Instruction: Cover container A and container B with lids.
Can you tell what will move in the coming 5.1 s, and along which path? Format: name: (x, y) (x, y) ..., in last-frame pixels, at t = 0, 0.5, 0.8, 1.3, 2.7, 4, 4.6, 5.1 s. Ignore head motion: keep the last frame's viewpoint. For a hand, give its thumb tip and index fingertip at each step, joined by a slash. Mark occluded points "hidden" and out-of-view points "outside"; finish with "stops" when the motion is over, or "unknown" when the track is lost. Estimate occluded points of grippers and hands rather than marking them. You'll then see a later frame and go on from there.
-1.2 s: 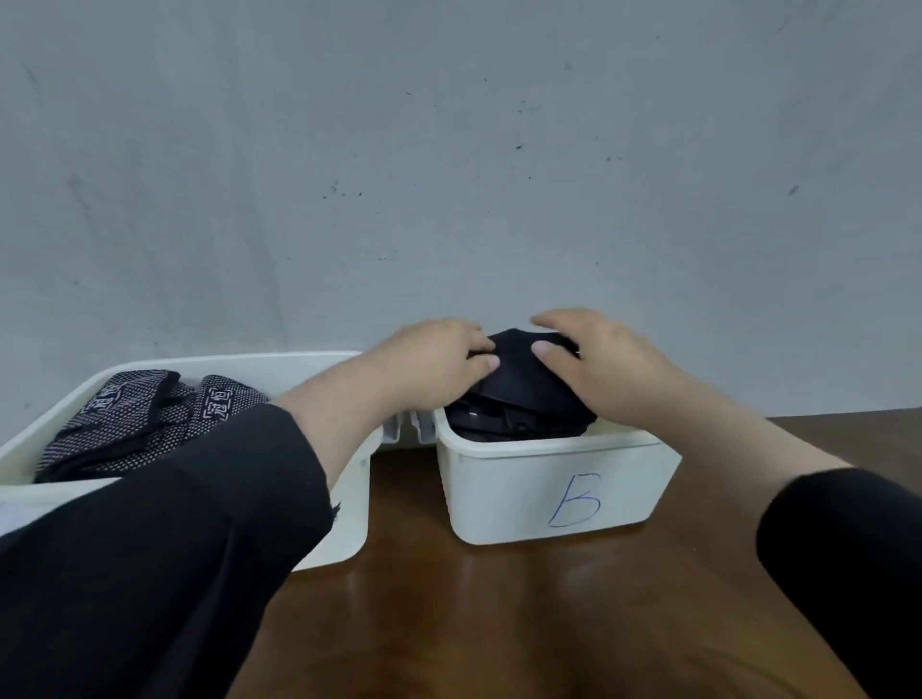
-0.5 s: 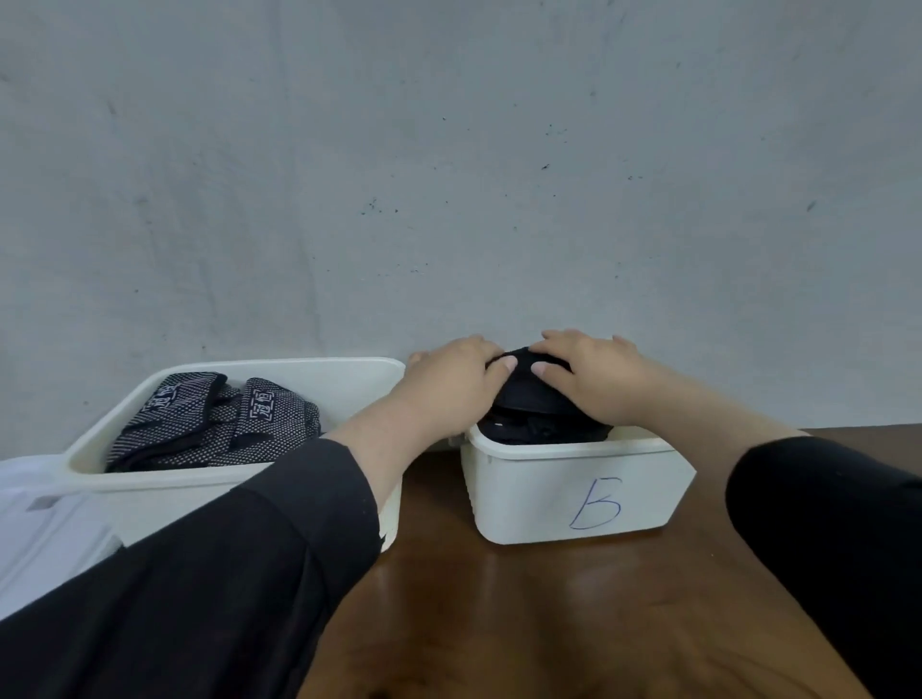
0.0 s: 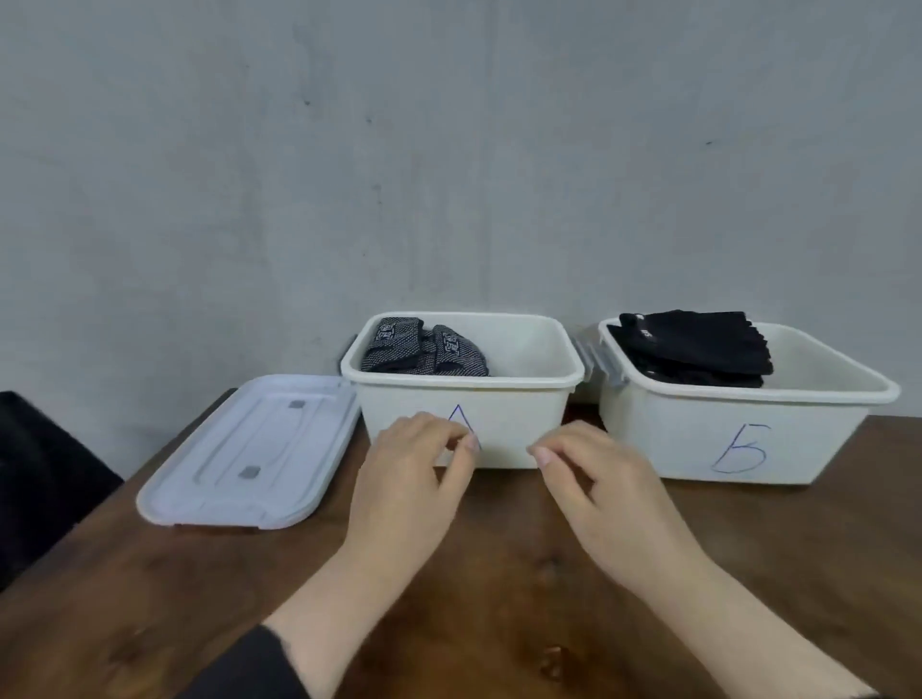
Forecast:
white plastic lid with gray handle: (261, 447) (261, 447) (272, 441) (239, 409) (469, 334) (445, 348) stops
left hand: (465, 439)/(466, 448) (274, 517)/(274, 525) (266, 508)/(269, 521) (198, 459)/(217, 433) (359, 320)/(348, 327) (358, 355)/(356, 357) (304, 350)/(307, 362) (304, 532)/(276, 551)
right hand: (544, 452)/(531, 459) (344, 554)/(346, 496) (344, 555)/(345, 499) (343, 551)/(343, 496) (578, 353)/(583, 369) (529, 361)/(533, 364) (527, 348)/(523, 333) (399, 568)/(407, 508)

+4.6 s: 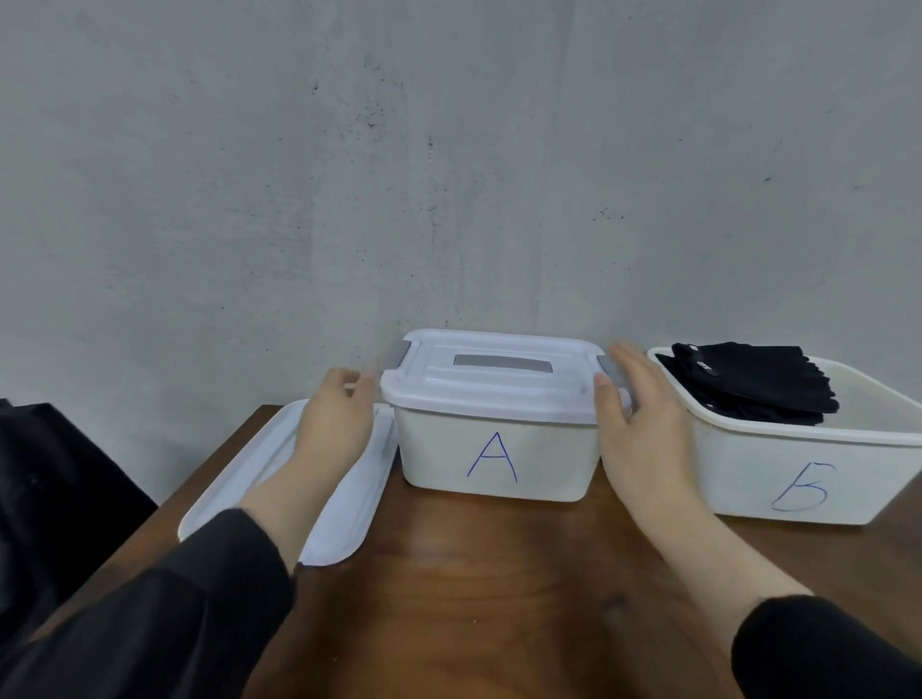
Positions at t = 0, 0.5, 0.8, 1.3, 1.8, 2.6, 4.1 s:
white plastic lid with gray handle: (288, 473) (288, 473) (266, 583) (552, 546) (870, 440) (821, 396) (810, 404)
left hand: (367, 370)/(365, 381) (369, 560)/(343, 581) (420, 585)/(389, 616) (450, 359)/(446, 474) (710, 410)/(687, 380) (708, 370)/(713, 368) (692, 391)/(695, 372)
right hand: (606, 378)/(599, 362) (475, 604)/(476, 539) (470, 622)/(476, 544) (672, 522)/(663, 482) outside outside outside/(916, 416)

